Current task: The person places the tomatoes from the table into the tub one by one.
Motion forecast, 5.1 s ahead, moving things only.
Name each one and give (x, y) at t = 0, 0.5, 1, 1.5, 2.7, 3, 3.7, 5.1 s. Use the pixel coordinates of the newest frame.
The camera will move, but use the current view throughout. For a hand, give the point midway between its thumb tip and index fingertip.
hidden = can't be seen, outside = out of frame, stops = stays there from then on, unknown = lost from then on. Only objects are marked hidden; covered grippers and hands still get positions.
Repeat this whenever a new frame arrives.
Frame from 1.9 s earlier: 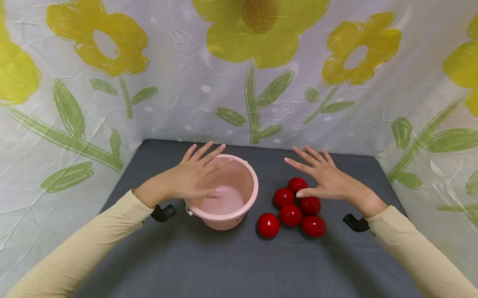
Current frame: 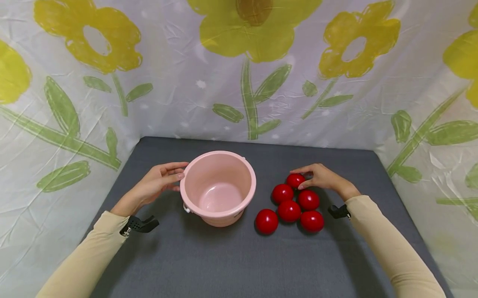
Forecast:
red tomato: (295, 180) (297, 178) (299, 165) (293, 149) (229, 155) (218, 162) (209, 175) (228, 186)
right hand: (290, 180) (291, 177) (294, 164) (288, 147) (223, 152) (211, 160) (201, 174) (224, 153)

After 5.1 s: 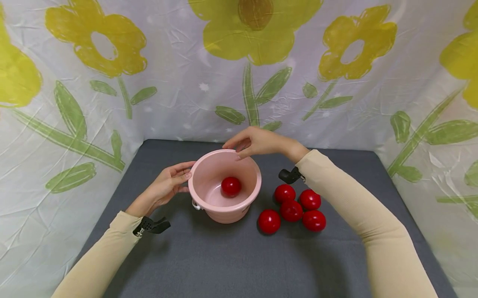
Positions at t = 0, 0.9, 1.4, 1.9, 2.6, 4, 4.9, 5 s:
red tomato: (285, 194) (285, 194) (285, 194) (284, 195) (284, 188) (274, 148) (226, 154) (221, 156)
right hand: (227, 154) (275, 175) (275, 189) (276, 193) (276, 186) (267, 146) (216, 151) (212, 153)

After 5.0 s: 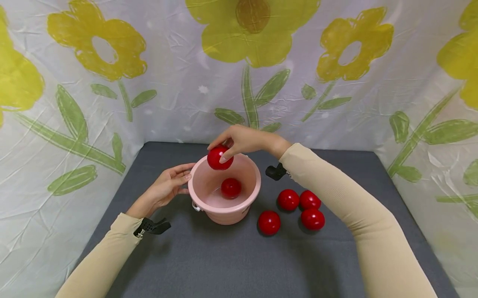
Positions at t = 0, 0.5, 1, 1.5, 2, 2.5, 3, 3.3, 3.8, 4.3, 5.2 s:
red tomato: (220, 157) (211, 169) (238, 200) stops
red tomato: (288, 200) (288, 200) (288, 200) (288, 200) (288, 200) (288, 200) (288, 200) (288, 200) (289, 202) (287, 200) (281, 165)
right hand: (211, 155) (202, 166) (203, 167) (213, 161) (237, 157) (273, 162) (279, 186) (279, 193) (279, 198) (278, 195) (272, 160)

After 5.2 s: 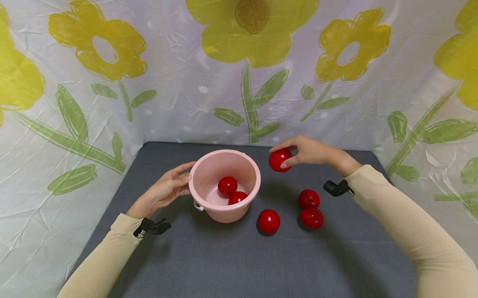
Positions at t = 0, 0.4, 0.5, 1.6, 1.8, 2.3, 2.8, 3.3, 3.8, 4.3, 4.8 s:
red tomato: (280, 161) (275, 150) (271, 146) (216, 153) (213, 160) (211, 169) (222, 199) stops
right hand: (271, 159) (267, 148) (263, 145) (205, 150) (201, 157) (199, 168) (200, 172) (204, 165) (232, 163) (264, 179) (260, 208)

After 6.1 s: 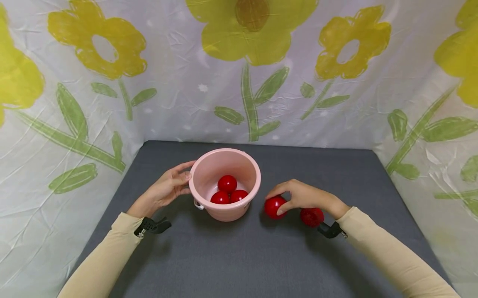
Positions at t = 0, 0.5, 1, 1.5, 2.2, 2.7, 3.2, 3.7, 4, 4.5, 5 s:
red tomato: (275, 207) (282, 179) (275, 164) (252, 159) (220, 160) (213, 164) (211, 171) (213, 184) stops
right hand: (266, 206) (273, 179) (266, 162) (243, 156) (211, 156) (202, 161) (200, 166) (207, 162) (225, 156) (271, 159) (294, 180)

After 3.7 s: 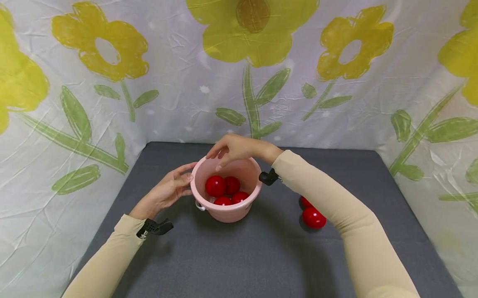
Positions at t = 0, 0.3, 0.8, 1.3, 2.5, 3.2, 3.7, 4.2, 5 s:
red tomato: (305, 203) (305, 203) (305, 203) (305, 203) (310, 192) (304, 163) (287, 151) (266, 144) (231, 151)
right hand: (208, 163) (226, 157) (272, 160) (295, 181) (301, 189) (297, 163) (282, 150) (258, 143) (220, 150)

